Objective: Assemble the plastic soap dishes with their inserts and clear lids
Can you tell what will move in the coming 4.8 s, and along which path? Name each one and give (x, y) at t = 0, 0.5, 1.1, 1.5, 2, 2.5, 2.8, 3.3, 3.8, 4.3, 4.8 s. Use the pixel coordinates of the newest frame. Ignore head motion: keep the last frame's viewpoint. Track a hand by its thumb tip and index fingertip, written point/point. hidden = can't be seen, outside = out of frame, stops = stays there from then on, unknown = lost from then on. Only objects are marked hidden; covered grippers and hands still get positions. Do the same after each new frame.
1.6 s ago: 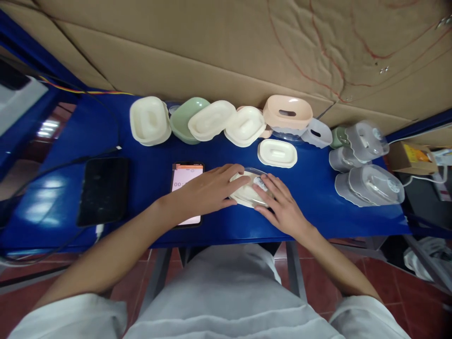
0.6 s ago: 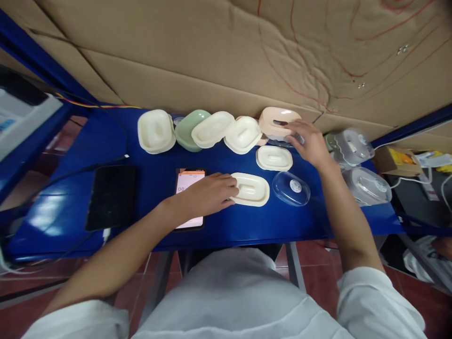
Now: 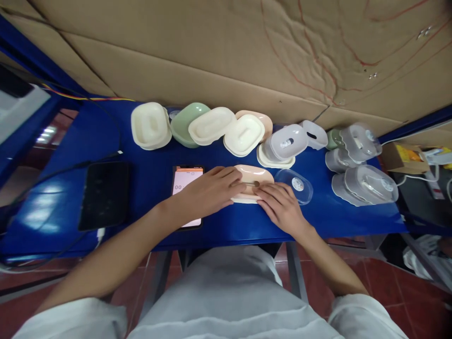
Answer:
peach soap dish: (253, 182) (250, 187) (251, 192) (256, 200) (256, 203) (258, 205) (256, 206) (259, 204) (263, 202) (265, 202) (293, 200)
cream soap dish insert: (247, 198) (247, 187) hidden hidden hidden hidden hidden hidden hidden hidden hidden
clear lid with sticker: (295, 186) (293, 188) (255, 191) (259, 198) (259, 200) (260, 201) (261, 201) (262, 200) (263, 200) (264, 200) (293, 196)
lavender soap dish: (288, 142) (288, 142) (288, 142) (288, 142) (288, 142) (288, 142) (288, 142) (277, 146) (265, 156) stops
left hand: (229, 196)/(240, 190) (232, 201)/(233, 197) (236, 204)/(262, 183) (241, 212)/(266, 192) (240, 213)/(264, 195) (239, 210)/(255, 202) (239, 213)/(250, 201) (238, 213)/(249, 202) (239, 212)/(249, 202) (241, 211)/(252, 199) (248, 203)/(263, 184)
right hand: (261, 203)/(251, 193) (292, 201)/(296, 180) (253, 213)/(247, 195) (255, 223)/(252, 202) (257, 221)/(250, 205) (258, 220)/(250, 207) (308, 170)/(309, 149) (282, 144)/(286, 134) (306, 146)/(308, 138) (294, 170)/(287, 154) (293, 213)/(291, 191)

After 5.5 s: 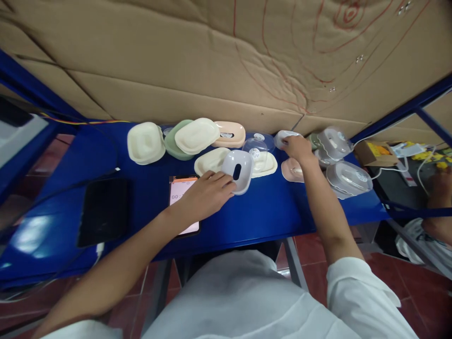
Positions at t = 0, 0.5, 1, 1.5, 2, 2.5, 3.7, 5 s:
lavender soap dish: (237, 171) (237, 176) (233, 154) (233, 156) (233, 159) (239, 162) (242, 191) (241, 182)
lavender soap dish: (285, 140) (231, 130) stops
cream soap dish insert: (263, 165) (263, 165) (253, 167) (253, 171) (246, 186) (243, 193) hidden hidden
clear lid with sticker: (254, 155) (254, 155) (254, 155) (254, 155) (254, 155) (254, 155) (254, 155) (241, 178)
left hand: (230, 192)/(229, 192) (235, 201)/(234, 187) (222, 173)/(225, 164) (221, 173)/(226, 165) (222, 176)/(229, 169) (227, 179)/(232, 174) (232, 207)/(239, 203) (229, 192)/(236, 182)
right hand: (283, 147)/(284, 142) (231, 135)/(226, 128) (262, 172)/(256, 159) (256, 182)/(247, 182) (251, 211)/(240, 201) (262, 181)/(252, 177) (259, 204)/(243, 195) (260, 196)/(252, 177)

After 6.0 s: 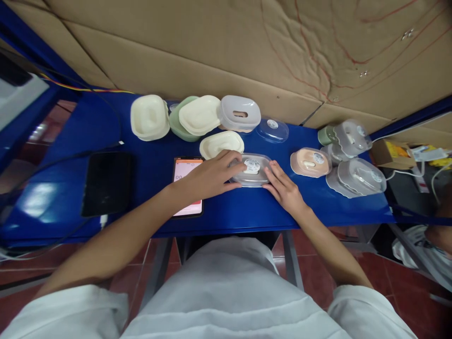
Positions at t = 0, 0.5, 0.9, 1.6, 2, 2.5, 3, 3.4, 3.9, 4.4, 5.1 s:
peach soap dish: (310, 163) (310, 163) (309, 153) (304, 129) stops
clear lid with sticker: (313, 159) (313, 159) (311, 150) (307, 128) stops
lavender soap dish: (251, 171) (250, 171) (252, 172) (301, 167) (306, 155) (309, 154) stops
lavender soap dish: (240, 113) (240, 113) (240, 113) (240, 113) (240, 113) (240, 113) (249, 131) (245, 163) (245, 165) stops
cream soap dish insert: (222, 145) (222, 145) (222, 145) (223, 145) (242, 164) (242, 166) (245, 165) (244, 165) (243, 165) hidden hidden
clear lid with sticker: (251, 168) (251, 168) (252, 169) (303, 164) (308, 152) (312, 150) stops
clear lid with sticker: (273, 129) (273, 129) (273, 129) (273, 129) (273, 129) (270, 134) (273, 132) (273, 132) (262, 138) (241, 156) (243, 162)
left hand: (238, 182)/(244, 172) (239, 182)/(244, 173) (239, 182)/(244, 174) (222, 163)/(222, 157) (230, 176)/(238, 178) (232, 179)/(237, 179) (232, 176)/(235, 178) (233, 177)/(235, 175) (232, 179)/(233, 177) (237, 179)/(243, 147) (237, 181)/(246, 151)
right hand: (265, 186)/(263, 167) (264, 190)/(263, 171) (310, 168)/(310, 165) (307, 180)/(304, 163) (307, 167)/(306, 147) (274, 151)/(265, 137) (262, 147)/(249, 140) (253, 180)/(242, 174) (265, 153)/(262, 140) (249, 178)/(238, 160) (248, 183)/(239, 161)

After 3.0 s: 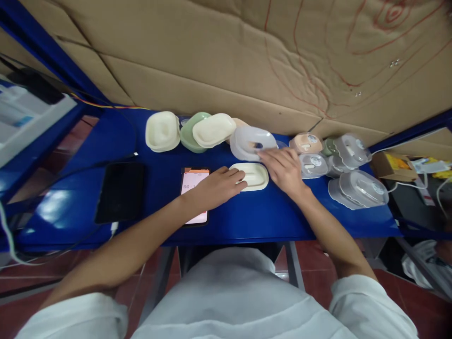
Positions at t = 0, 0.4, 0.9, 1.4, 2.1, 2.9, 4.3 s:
lavender soap dish: (253, 144) (249, 174) (248, 176) (246, 174) (247, 177) (315, 138) (315, 138)
cream soap dish insert: (214, 130) (214, 130) (214, 130) (214, 130) (214, 130) (213, 129) (242, 171)
peach soap dish: (240, 123) (240, 123) (240, 123) (240, 123) (240, 123) (240, 123) (245, 171)
clear lid with sticker: (280, 146) (280, 146) (265, 152) (246, 168) (248, 173) (317, 134) (317, 134)
left hand: (236, 186)/(238, 188) (237, 187)/(238, 185) (236, 189)/(237, 187) (240, 189)/(247, 159) (241, 191)/(250, 162) (212, 153)/(216, 138) (230, 180)/(234, 182)
right hand: (264, 159)/(252, 152) (257, 190)/(246, 184) (267, 165)/(265, 152) (252, 188)/(242, 171) (251, 193)/(243, 172) (268, 153)/(263, 137) (254, 191)/(247, 189)

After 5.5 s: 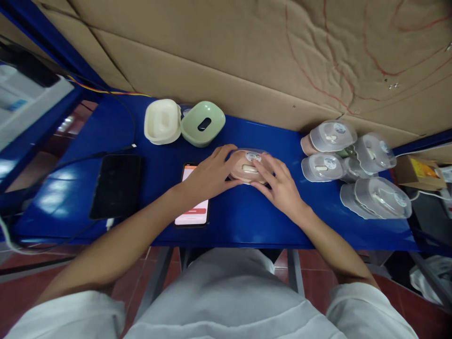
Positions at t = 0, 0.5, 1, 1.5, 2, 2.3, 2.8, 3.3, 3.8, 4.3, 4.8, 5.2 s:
green soap dish: (203, 123) (203, 123) (203, 123) (222, 132) (242, 149) (266, 159) (275, 155) (270, 153) (261, 167) (250, 163) (252, 155) (248, 161)
cream soap dish insert: (162, 121) (162, 121) (162, 121) (162, 121) (162, 121) (162, 121) (166, 120) (236, 137) (249, 180) (247, 165) (249, 172) (247, 166)
peach soap dish: (249, 167) (252, 168) (273, 176) (334, 163) stops
clear lid with sticker: (251, 162) (252, 165) (276, 174) (339, 159) stops
clear lid with sticker: (186, 110) (186, 110) (186, 110) (186, 110) (200, 121) (231, 139) (232, 131) stops
left hand: (243, 179)/(247, 154) (242, 180)/(246, 157) (233, 157)/(234, 140) (215, 151)/(220, 146) (206, 139)/(212, 122) (218, 145)/(225, 131) (194, 139)/(187, 124) (213, 151)/(229, 144) (236, 179)/(252, 174) (229, 173)/(235, 170) (232, 165)/(237, 161) (231, 172)/(234, 167)
right hand: (254, 184)/(251, 160) (256, 187)/(250, 166) (283, 194)/(278, 176) (347, 178)/(348, 161) (261, 173)/(249, 156) (270, 173)/(265, 165) (271, 171)/(270, 154) (260, 158)/(263, 136) (251, 189)/(242, 172) (258, 182)/(246, 173) (261, 174)/(252, 162) (255, 179)/(248, 167)

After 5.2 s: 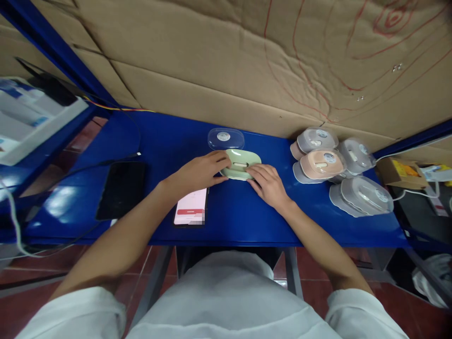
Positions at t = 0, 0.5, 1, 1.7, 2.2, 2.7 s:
green soap dish: (241, 164) (242, 165) (244, 162) (244, 165) (230, 151) (223, 147)
peach soap dish: (322, 165) (322, 165) (322, 165) (322, 165) (323, 166) (262, 155)
clear lid with sticker: (326, 161) (326, 161) (326, 161) (326, 161) (326, 161) (264, 151)
clear lid with sticker: (225, 139) (225, 139) (228, 138) (246, 161) (230, 148) (222, 143)
left hand: (226, 175)/(229, 170) (231, 176)/(229, 172) (225, 149)/(229, 136) (237, 174)/(243, 159) (220, 161)/(228, 145) (215, 156)/(222, 140)
right hand: (248, 180)/(242, 170) (249, 181)/(243, 176) (253, 178)/(247, 171) (255, 178)/(253, 157) (316, 172)/(331, 145) (266, 167)/(268, 152)

